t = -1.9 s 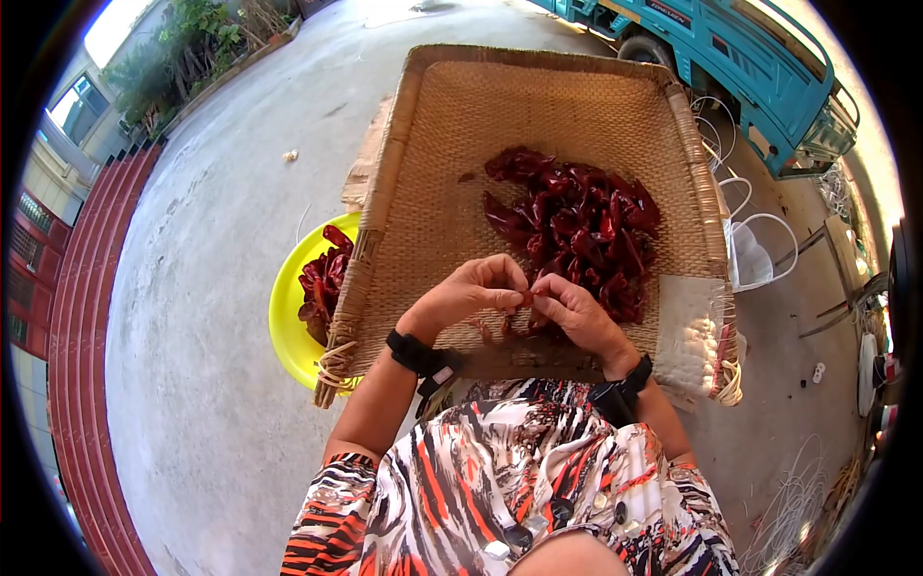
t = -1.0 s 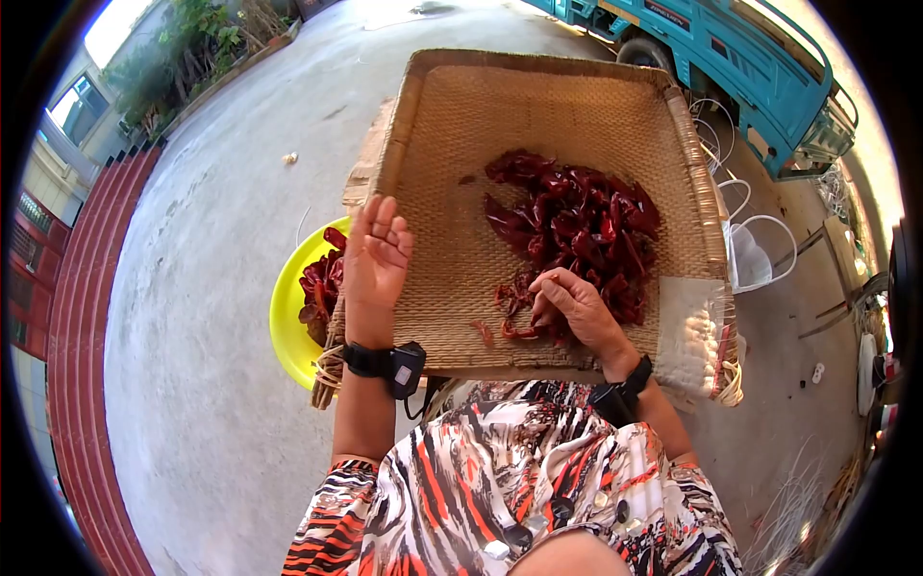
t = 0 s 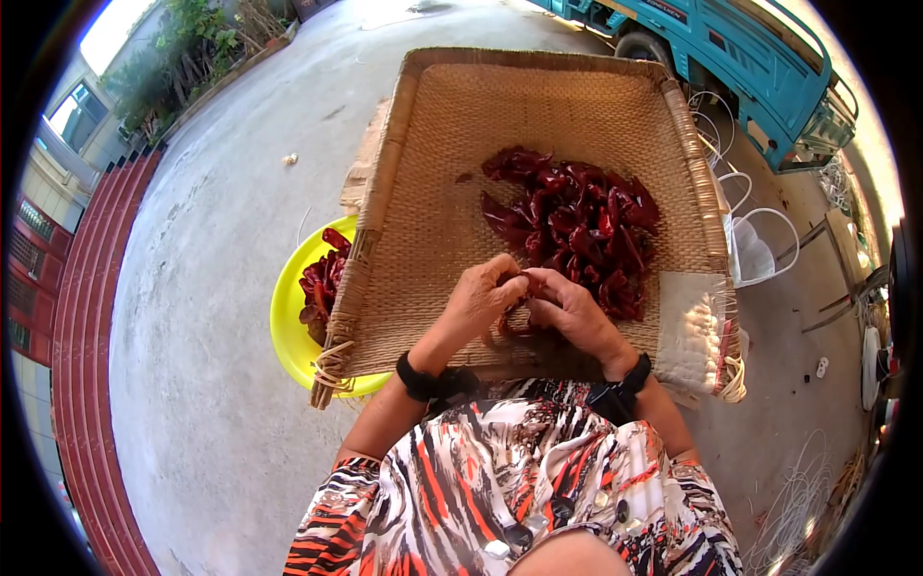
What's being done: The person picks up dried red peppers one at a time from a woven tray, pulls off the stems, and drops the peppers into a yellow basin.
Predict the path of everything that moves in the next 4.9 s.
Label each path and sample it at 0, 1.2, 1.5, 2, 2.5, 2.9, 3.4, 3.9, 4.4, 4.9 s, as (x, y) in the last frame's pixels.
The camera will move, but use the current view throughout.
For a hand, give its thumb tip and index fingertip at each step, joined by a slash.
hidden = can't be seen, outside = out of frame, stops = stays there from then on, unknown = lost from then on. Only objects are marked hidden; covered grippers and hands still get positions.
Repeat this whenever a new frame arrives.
left hand: (523, 279)/(520, 282) (414, 223)/(424, 221) (491, 326)/(501, 296) (509, 308)/(513, 299) (517, 300)/(516, 293) (510, 290)/(504, 283) (511, 294)/(509, 286) (526, 305)/(526, 288) (533, 298)/(532, 292) (532, 296)/(538, 291)
right hand: (530, 303)/(522, 274) (535, 296)/(522, 291) (535, 296)/(521, 290) (536, 296)/(525, 289) (526, 323)/(519, 300) (523, 329)/(516, 308) (525, 325)/(516, 311) (534, 296)/(526, 290) (546, 283)/(538, 275) (548, 281)/(539, 275)

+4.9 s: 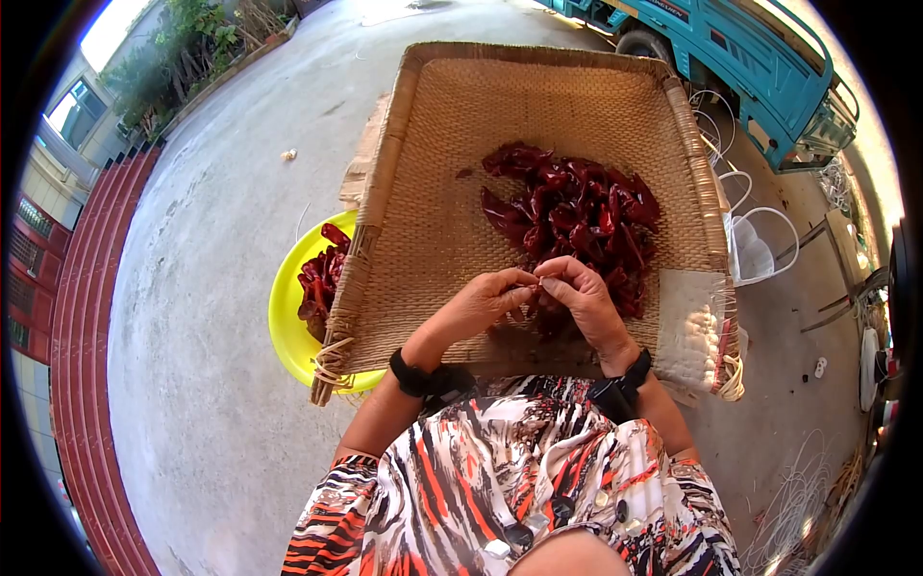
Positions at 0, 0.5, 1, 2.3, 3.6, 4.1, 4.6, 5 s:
left hand: (532, 293)/(538, 288) (534, 292)/(535, 290) (533, 299)/(530, 295) (329, 227)/(310, 218) (392, 247)/(392, 239) (405, 248)/(397, 234) (527, 180)/(510, 150) (572, 165)/(553, 158)

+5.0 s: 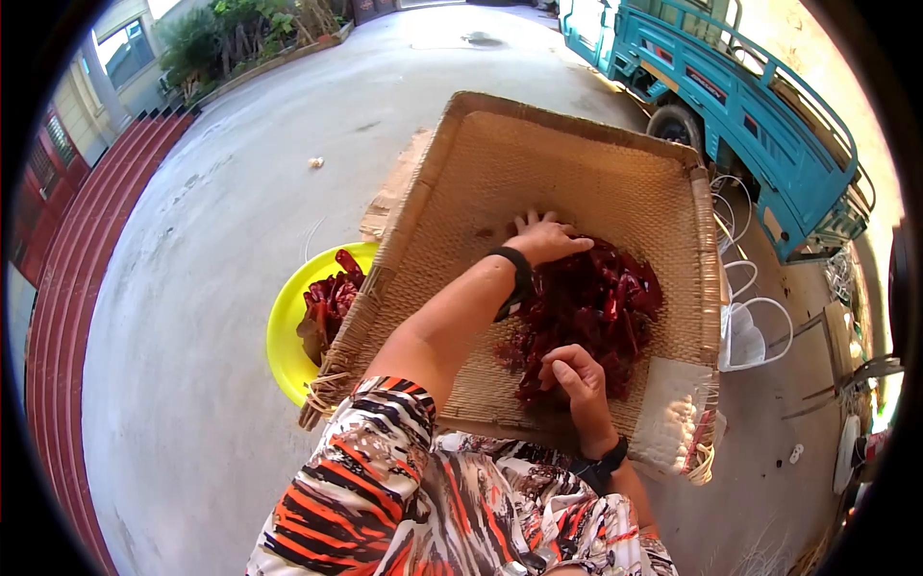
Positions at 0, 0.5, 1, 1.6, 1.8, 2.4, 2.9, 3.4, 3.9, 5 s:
pile of dried red peppers: (584, 302) (568, 322) (570, 327) (543, 337) (535, 337) stops
thin dried red pepper: hidden hidden hidden hidden hidden (518, 289) (501, 285) (304, 253) hidden hidden
small dried red pepper: hidden hidden hidden hidden hidden hidden hidden hidden (504, 288) (359, 251)
left hand: (590, 246)/(573, 234) (547, 317)/(538, 309) (526, 317)/(518, 306) (501, 307)/(491, 285) (492, 305)/(486, 290) (513, 291)/(510, 276) (485, 269)/(492, 279) (308, 260)/(326, 247) (493, 295)/(498, 291) (362, 257)/(375, 251)
right hand: (556, 364)/(547, 360) (565, 368)/(559, 362) (630, 260)/(644, 251) (553, 248)/(562, 230) (529, 279)/(530, 263) (519, 301)/(522, 251) (522, 296)/(523, 274) (575, 291)/(578, 270) (559, 305)/(560, 290) (546, 318)/(543, 304)

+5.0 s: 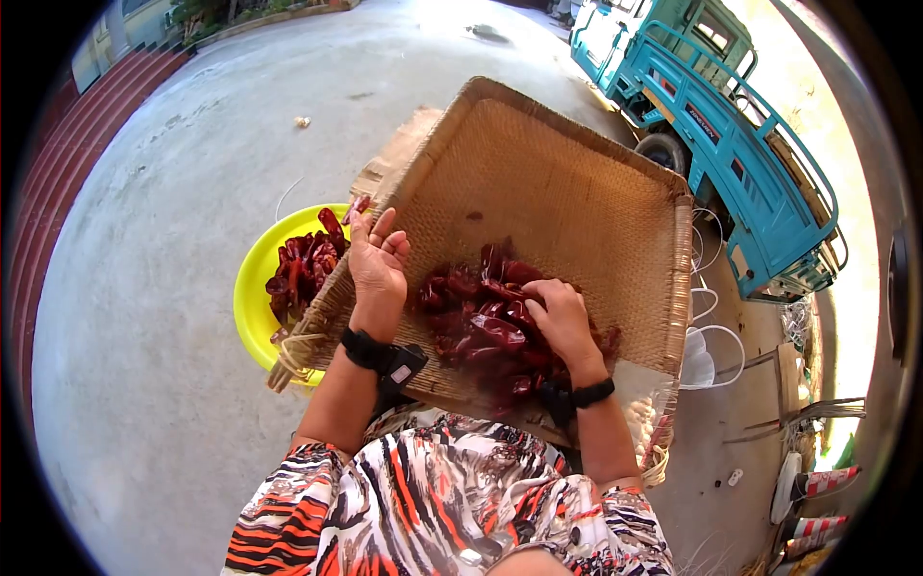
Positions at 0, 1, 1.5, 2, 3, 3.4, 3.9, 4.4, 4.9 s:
glossy dried red pepper: hidden hidden (533, 306) (520, 275) hidden hidden hidden hidden hidden
stubby dried red pepper: hidden hidden hidden hidden (531, 332) (452, 240) hidden hidden hidden
broad dried red pepper: hidden hidden hidden hidden hidden hidden (519, 328) (489, 251) hidden
left hand: (360, 214)/(373, 211) (424, 222)/(418, 216) (519, 297)/(517, 270) (504, 262)/(513, 281) (521, 341)/(529, 323) (442, 250)/(443, 231) (515, 333)/(519, 310) (467, 240)/(470, 233) (330, 204)/(314, 194)
right hand: (530, 305)/(529, 291) (542, 339)/(548, 314) (552, 327)/(556, 305) (564, 323)/(562, 303) (541, 333)/(536, 330) (511, 356)/(515, 334) (523, 339)/(526, 330) (579, 324)/(582, 314) (567, 338)/(576, 321)

